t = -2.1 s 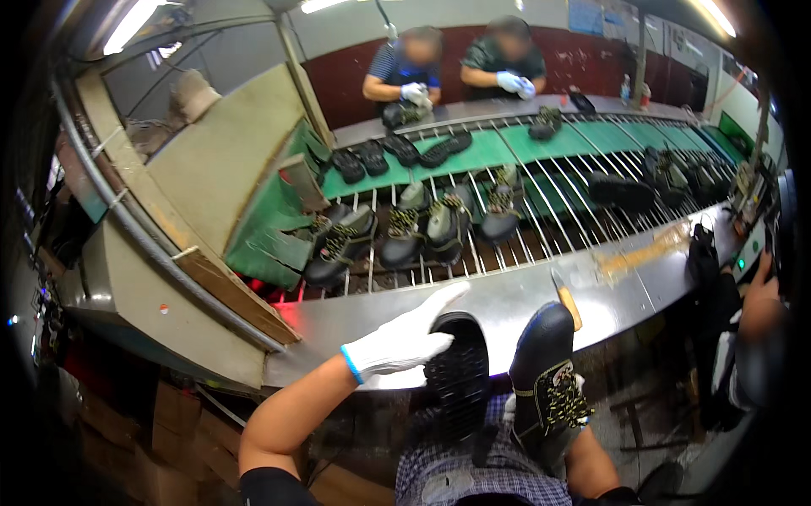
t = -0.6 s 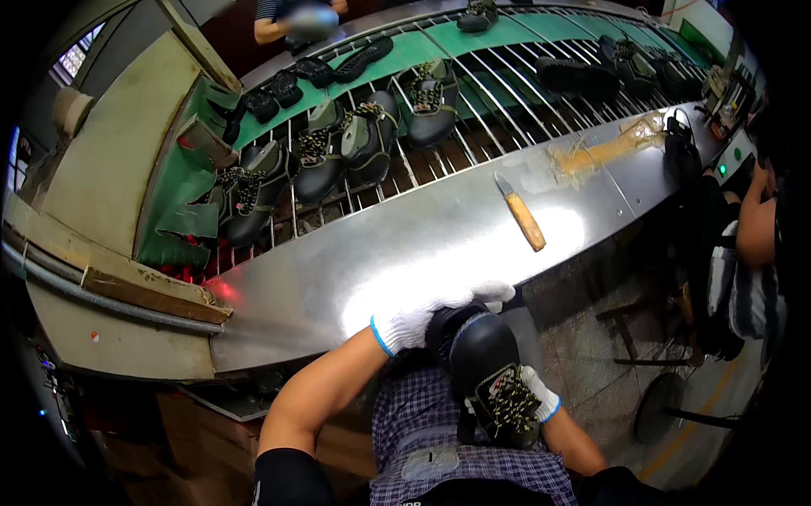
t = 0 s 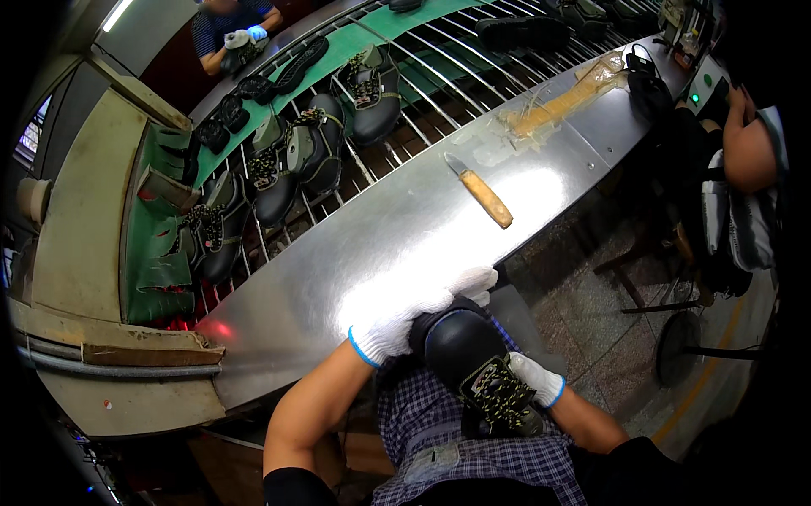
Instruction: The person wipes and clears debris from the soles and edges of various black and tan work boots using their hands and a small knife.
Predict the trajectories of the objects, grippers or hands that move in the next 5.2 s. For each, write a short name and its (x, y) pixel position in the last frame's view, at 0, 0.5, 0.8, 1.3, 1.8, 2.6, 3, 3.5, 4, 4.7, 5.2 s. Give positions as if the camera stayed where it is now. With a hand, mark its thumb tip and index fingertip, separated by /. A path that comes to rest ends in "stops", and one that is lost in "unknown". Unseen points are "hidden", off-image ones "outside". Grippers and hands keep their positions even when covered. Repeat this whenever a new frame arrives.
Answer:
black work boot with yellow laces: (482, 371) (484, 369) (512, 356) (437, 385) (467, 392) (453, 387) (408, 379) (396, 383) (399, 384) (391, 403) (381, 403)
black rubber sole: (431, 329) (438, 327) (437, 334) (435, 346) (433, 357) (425, 340) (414, 336) (402, 332) (431, 344) (433, 379) (378, 340)
left hand: (444, 294)/(486, 271) (462, 288)/(493, 274) (485, 303)/(504, 269) (428, 364)/(400, 285) (438, 392)/(413, 332) (437, 419)/(416, 373) (359, 446)/(294, 367) (373, 361)/(374, 309) (370, 348)/(369, 299) (383, 322)/(371, 322) (387, 345)/(367, 331)
right hand: (510, 356)/(477, 374) (513, 355)/(481, 373) (538, 340)/(487, 356) (501, 382)/(511, 346) (484, 326)/(454, 268) (480, 342)/(444, 250) (404, 318)/(393, 301) (417, 366)/(411, 321) (384, 305)/(387, 293) (405, 349)/(398, 303) (436, 397)/(404, 353)

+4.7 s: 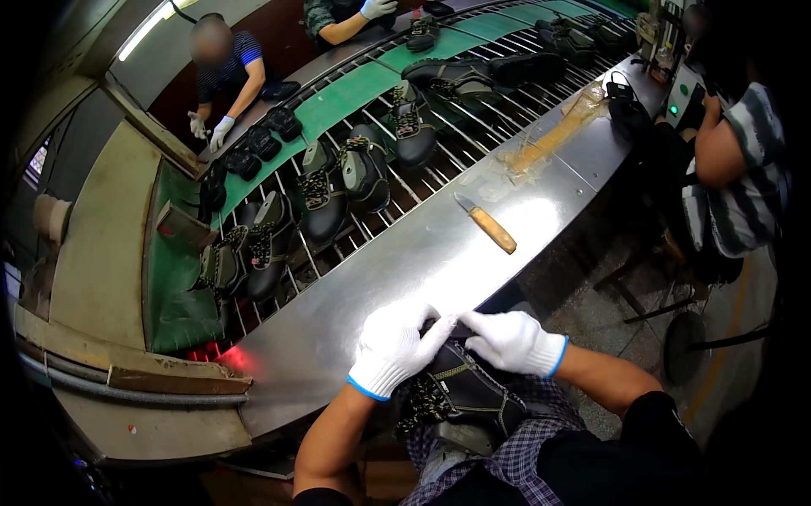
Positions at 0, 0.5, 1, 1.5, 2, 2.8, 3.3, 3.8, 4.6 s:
black work boot with yellow laces: (459, 395) (450, 396) (441, 396) (450, 413) (445, 413) (446, 392) (497, 390) (459, 405) (463, 408)
black rubber sole: (494, 367) (443, 339) (454, 356) hidden hidden hidden (478, 349) (435, 378) (442, 379)
left hand: (449, 322)/(435, 324) (452, 342)/(432, 333) (406, 324)/(401, 323) (456, 366)/(443, 336) (454, 370)/(437, 338) (370, 299)/(411, 290) (464, 401)/(458, 360) (433, 436)/(421, 387) (431, 447)/(443, 407)
right hand: (466, 345)/(457, 306) (497, 384)/(467, 347) (498, 401)/(480, 349) (499, 398)/(470, 373) (492, 413)/(468, 376) (424, 347)/(402, 285) (531, 275)/(504, 275) (449, 299)/(454, 312) (470, 315)/(455, 315)

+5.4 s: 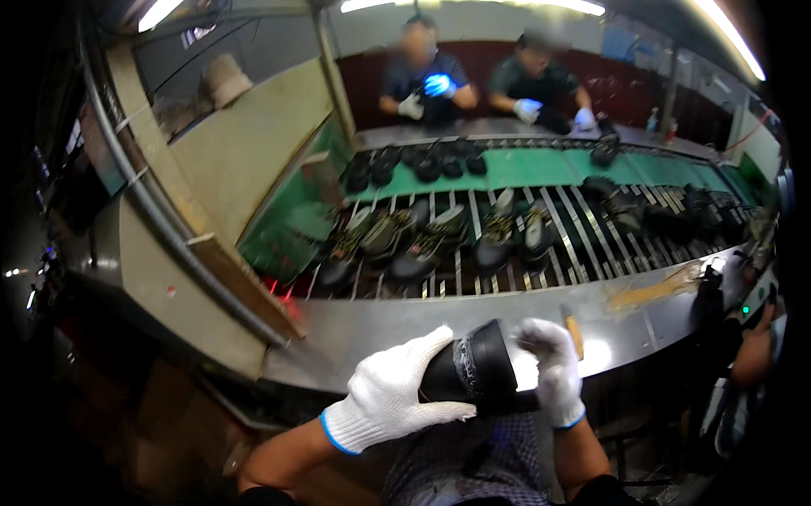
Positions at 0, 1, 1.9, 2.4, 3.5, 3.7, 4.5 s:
black work boot with yellow laces: (450, 374) (455, 350) (501, 344) (556, 382) (516, 436) (522, 434) (470, 312)
black rubber sole: (494, 363) (522, 329) (532, 323) (585, 372) (540, 432) (546, 431) (497, 334)
left hand: (469, 403)/(449, 327) (466, 394)/(433, 329) (515, 385)/(465, 336) (554, 425)/(548, 361) (507, 503)/(524, 499) (512, 487)/(535, 473) (469, 303)/(464, 236)
right hand: (555, 373)/(534, 328) (560, 311)/(515, 270) (539, 319)/(507, 280) (577, 374)/(559, 327) (529, 448)/(548, 457) (529, 409)/(545, 429) (474, 247)/(469, 236)

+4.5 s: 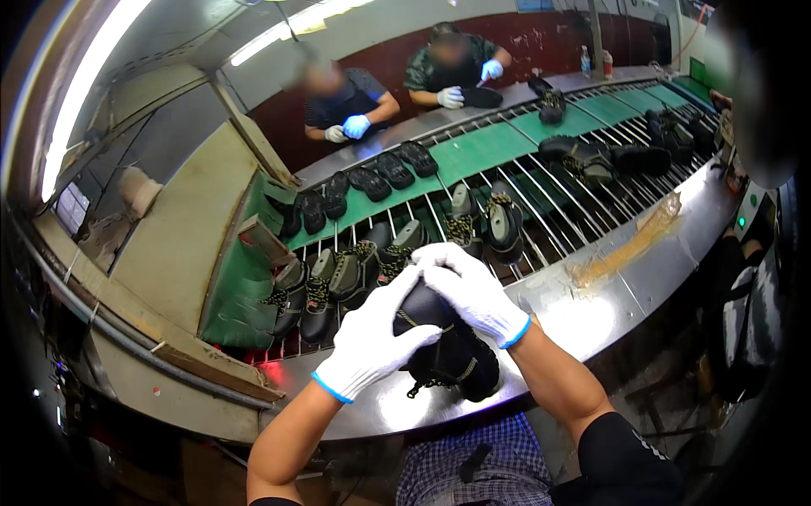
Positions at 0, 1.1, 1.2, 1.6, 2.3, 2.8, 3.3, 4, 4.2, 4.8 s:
black work boot with yellow laces: (441, 339) (426, 356) (441, 355) (499, 434) (566, 261) (573, 182) stops
black rubber sole: (475, 354) (448, 321) (462, 321) (509, 397) (589, 282) (581, 193) stops
left hand: (436, 333)/(411, 265) (426, 389)/(389, 337) (443, 400)/(406, 351) (490, 471)/(488, 427) (362, 397)/(338, 377) (353, 396)/(336, 384) (346, 397)/(332, 385) stops
right hand: (426, 273)/(419, 261) (477, 334)/(456, 286) (497, 331)/(459, 287) (562, 434)/(541, 394) (609, 270)/(577, 261) (453, 282)/(451, 276) (381, 315)/(385, 315) (380, 320)/(383, 316) stops

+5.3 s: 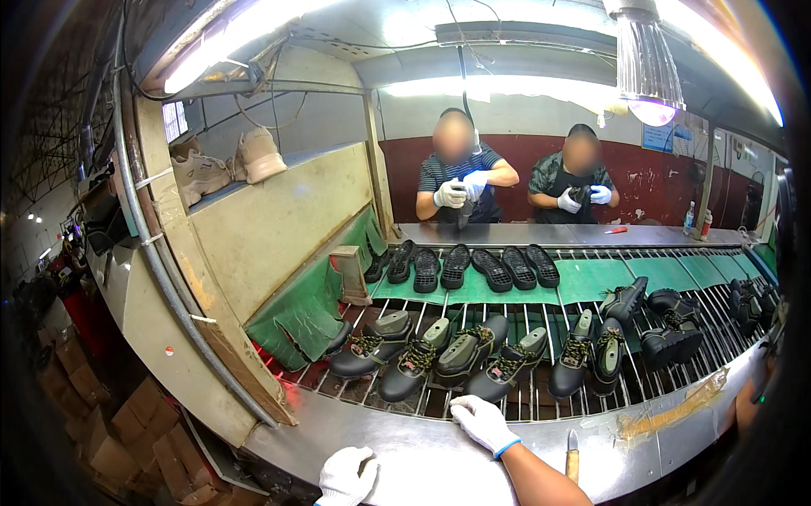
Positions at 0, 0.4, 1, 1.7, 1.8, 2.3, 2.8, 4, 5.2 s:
black rubber sole: (426, 268) (426, 268) (426, 268) (426, 268) (426, 268) (426, 268) (426, 268) (426, 268) (431, 376)
black rubber sole: (490, 269) (490, 269) (490, 269) (490, 269) (490, 269) (490, 269) (490, 269) (480, 265) (414, 367)
right hand: (453, 410)/(453, 405) (450, 410)/(451, 405) (446, 409)/(447, 403) (443, 408)/(443, 403) (442, 408)/(442, 403) (439, 407)/(439, 403) (435, 408)/(436, 402) (498, 290)/(496, 272) (406, 428)/(417, 421)

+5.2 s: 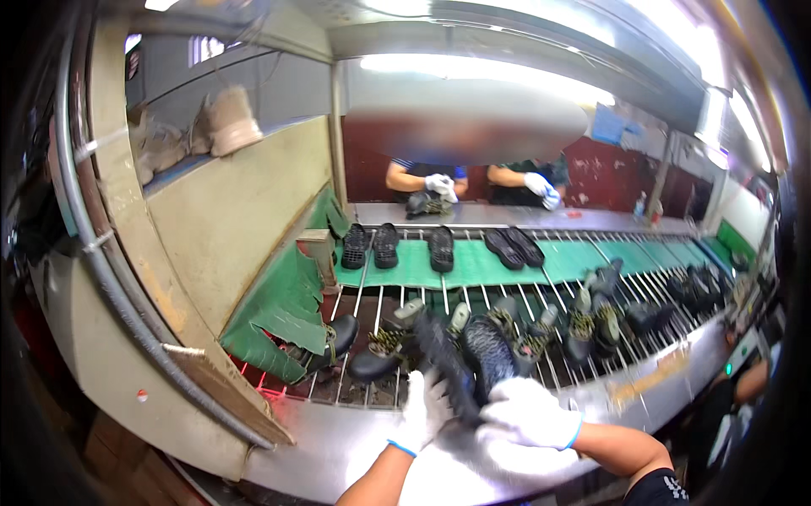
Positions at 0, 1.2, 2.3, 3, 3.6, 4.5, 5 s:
black rubber sole: (446, 367) (330, 451) stops
black rubber sole: (490, 361) (460, 445) (465, 439) (442, 440) (468, 463) stops
black work boot upper with red tongue label: (535, 342) (533, 346) (548, 503) outside outside outside outside
left hand: (444, 380)/(460, 379) (436, 475)/(424, 461) (548, 467)/(527, 445) (443, 395)/(430, 378) (545, 498)/(549, 482) (539, 502)/(542, 484) (485, 411)/(467, 380)
right hand: (485, 428)/(492, 417) (523, 346)/(554, 340) (566, 488)/(528, 502) (555, 488)/(503, 500) outside unknown

